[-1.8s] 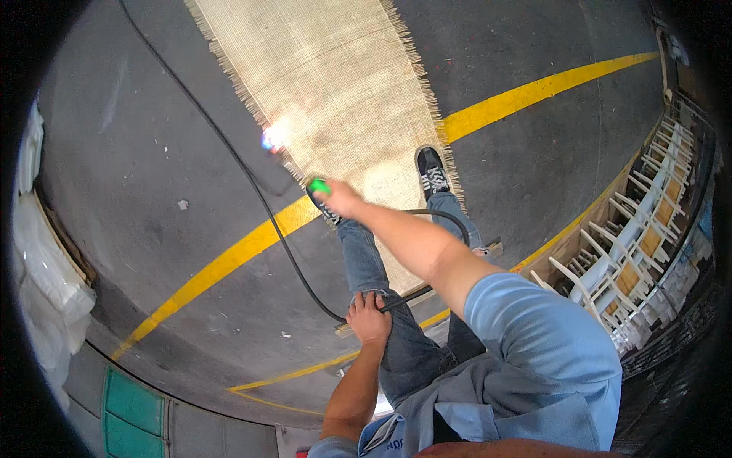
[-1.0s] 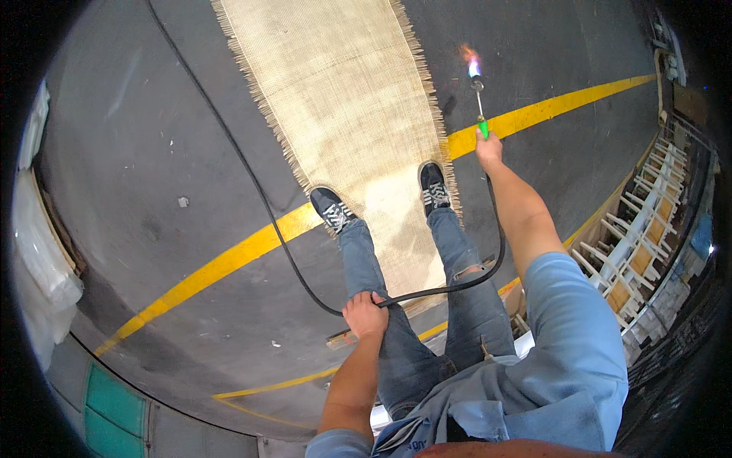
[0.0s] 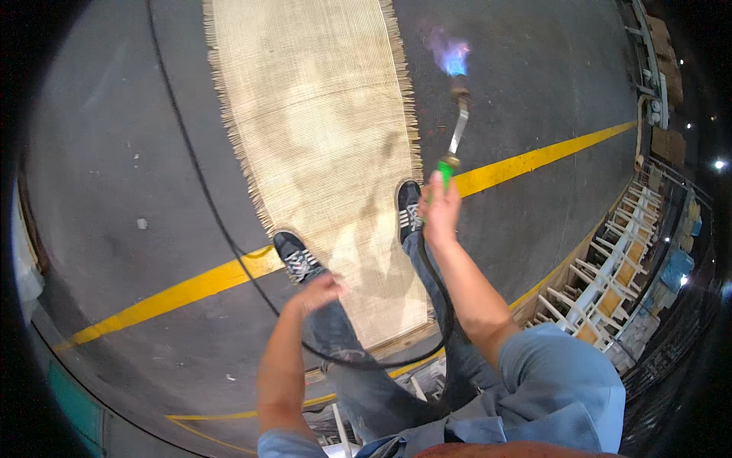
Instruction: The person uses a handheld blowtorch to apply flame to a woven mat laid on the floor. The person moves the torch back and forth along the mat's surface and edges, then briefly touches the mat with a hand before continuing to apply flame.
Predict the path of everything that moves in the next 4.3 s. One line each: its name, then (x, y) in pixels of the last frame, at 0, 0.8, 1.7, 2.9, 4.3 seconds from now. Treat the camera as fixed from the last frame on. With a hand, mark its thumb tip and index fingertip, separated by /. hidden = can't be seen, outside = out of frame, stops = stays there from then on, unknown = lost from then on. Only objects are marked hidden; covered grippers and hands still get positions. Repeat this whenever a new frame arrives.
green-handled blowtorch: (452, 155) (475, 172) (471, 172) (464, 174) (485, 166)
black gas hose: (309, 347) (312, 285) (320, 286) (318, 300) (338, 305)
left hand: (344, 289)/(335, 276) (329, 134)/(306, 122) (372, 201)/(364, 180) (376, 198)/(370, 179) (387, 282)/(376, 276)
right hand: (432, 175)/(426, 183) (470, 185)/(460, 191) (465, 184)/(456, 191) (458, 187)/(449, 194) (476, 177)/(467, 183)

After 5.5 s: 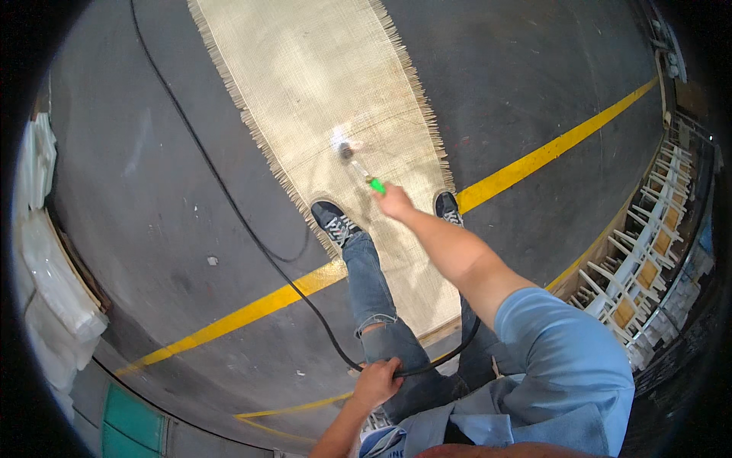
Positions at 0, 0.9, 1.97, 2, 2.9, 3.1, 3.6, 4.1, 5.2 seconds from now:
green-handled blowtorch: (367, 177) (499, 125) (419, 137) (432, 138) (307, 186) (296, 196) (493, 106) (362, 141) (512, 143)
black gas hose: (341, 352) (348, 338) (313, 336) (309, 341) (343, 333) (339, 335) (337, 323) (326, 335) (336, 330)
left hand: (409, 380)/(396, 369) (398, 357)/(400, 344) (353, 360)/(350, 353) (352, 363)/(349, 356) (403, 346)/(397, 347) (400, 333)/(395, 336) (393, 331)/(388, 324) (390, 333)/(382, 324) (398, 322)/(394, 327)
right hand: (371, 191)/(380, 191) (490, 136)/(499, 143) (412, 151)/(423, 152) (432, 145)/(442, 148) (309, 201)/(319, 203) (304, 207)/(317, 206) (477, 122)/(482, 133) (367, 147)/(377, 151) (502, 154)/(506, 163)

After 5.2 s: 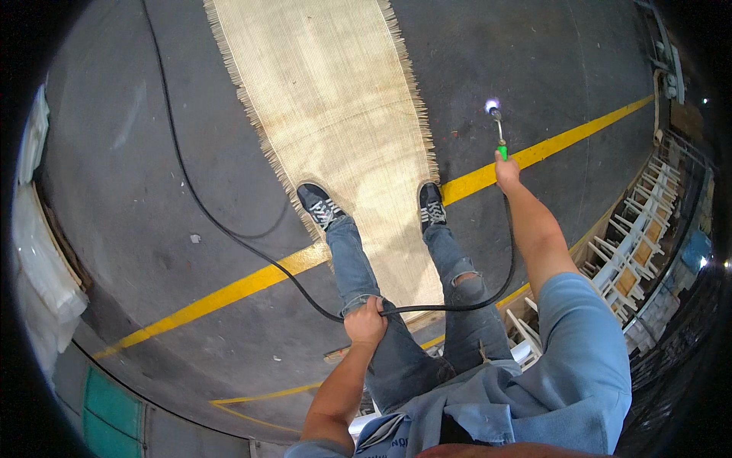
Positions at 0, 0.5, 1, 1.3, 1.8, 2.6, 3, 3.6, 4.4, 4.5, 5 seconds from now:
green-handled blowtorch: (501, 141) (336, 179) (379, 170) (483, 151) (387, 179) (445, 161) (458, 157) (278, 220) (415, 100) (375, 122) (242, 183)
black gas hose: (318, 307) (325, 309) (329, 308) (324, 315) (327, 308) (328, 311) (324, 311) (322, 307) (308, 305) (305, 308) (301, 301)
left hand: (379, 302)/(375, 307) (385, 305)/(381, 310) (384, 310)/(379, 315) (385, 308)/(380, 311) (384, 309)/(380, 310) (386, 303)/(381, 309) (386, 301)/(382, 307) (385, 305)/(381, 306) (369, 299)/(364, 304) (368, 297)/(363, 305) (361, 301)/(355, 297)
right hand: (490, 150)/(493, 159) (337, 195)/(346, 193) (374, 190)/(383, 189) (479, 159)/(486, 167) (384, 194)/(392, 195) (440, 171)/(449, 177) (457, 165)/(465, 171) (293, 229)/(302, 221) (410, 117)/(418, 123) (375, 128)/(385, 130) (249, 198)/(262, 192)

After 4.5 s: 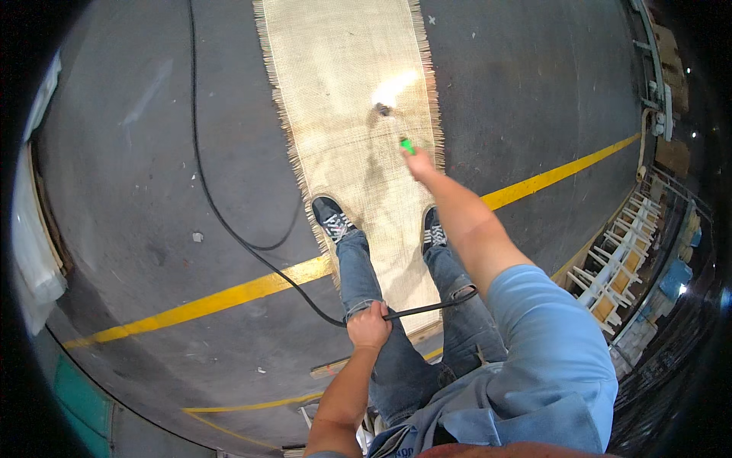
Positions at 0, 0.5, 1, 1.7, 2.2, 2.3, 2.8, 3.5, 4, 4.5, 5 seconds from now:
green-handled blowtorch: (401, 137) (269, 179) (449, 114) (350, 129) (337, 127) (385, 107) (463, 92) (276, 146) (483, 85) (387, 104) (298, 132)
black gas hose: (321, 313) (318, 305) (329, 297) (332, 297) (332, 303) stops
left hand: (385, 304)/(380, 311) (379, 308)/(373, 303) (394, 285)/(388, 292) (396, 286)/(392, 292) stops
right hand: (402, 143)/(409, 146) (277, 195)/(288, 191) (442, 122)/(448, 128) (347, 139)/(357, 144) (340, 140)/(350, 144) (388, 118)/(396, 124) (461, 99)/(469, 107) (292, 156)/(302, 155) (475, 98)/(482, 107) (390, 107)/(398, 113) (310, 146)/(319, 144)

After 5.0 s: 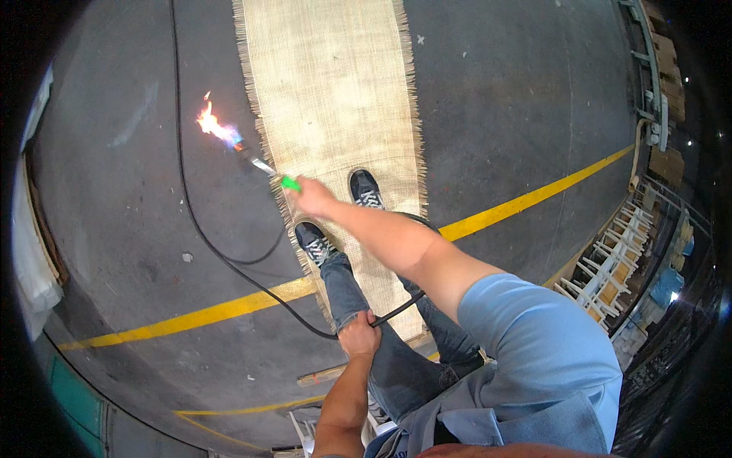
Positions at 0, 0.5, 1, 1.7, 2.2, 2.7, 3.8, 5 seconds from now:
green-handled blowtorch: (277, 176) (460, 112) (383, 119) (288, 135) (471, 108) (350, 118) (476, 103) (370, 94)
black gas hose: (312, 329) (304, 322) (291, 296) (262, 293) (277, 289) stops
left hand: (370, 316)/(366, 322) (365, 310)/(361, 317) (361, 291)/(355, 298) (328, 280)/(324, 287) (344, 279)/(338, 286) (344, 285)/(339, 288) (346, 280)/(339, 287) (355, 264)/(347, 275)
right hand: (287, 190)/(296, 187) (455, 125)/(462, 132) (390, 130)/(398, 135) (295, 146)/(309, 149) (462, 117)/(469, 128) (351, 131)/(359, 138) (468, 111)/(473, 122) (377, 99)/(385, 104)

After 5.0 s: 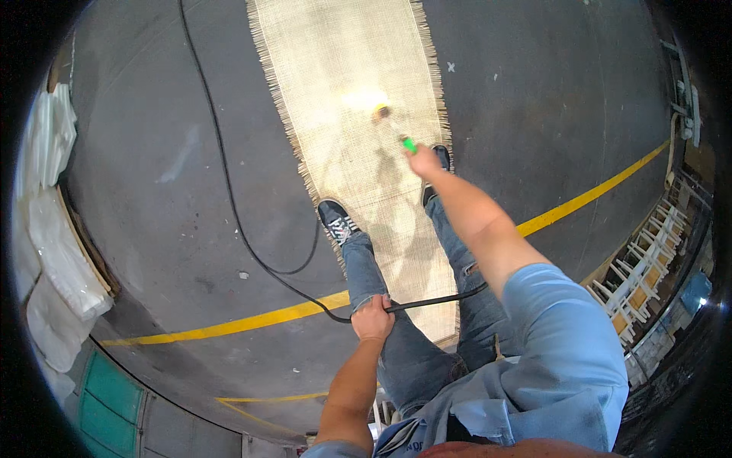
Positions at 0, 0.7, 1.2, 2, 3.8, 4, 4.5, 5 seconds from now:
green-handled blowtorch: (403, 137) (436, 121) (300, 174) (485, 109) (386, 116) (296, 161) (411, 102) (506, 89)
black gas hose: (327, 310) (332, 305) (326, 312) (329, 311) (327, 309) (325, 314) (341, 295) (335, 251)
left hand: (389, 294)/(383, 301) (392, 293)/(386, 301) (386, 298)/(381, 304) (387, 297)/(382, 304) (381, 303)/(377, 310) (385, 300)/(380, 308) (403, 279)/(396, 287) (398, 267)/(392, 269)
right hand: (409, 144)/(418, 145) (433, 133)/(442, 136) (312, 183)/(323, 181) (477, 121)/(484, 129) (384, 132)/(391, 137) (304, 172)/(315, 173) (414, 111)/(418, 116) (501, 98)/(500, 109)

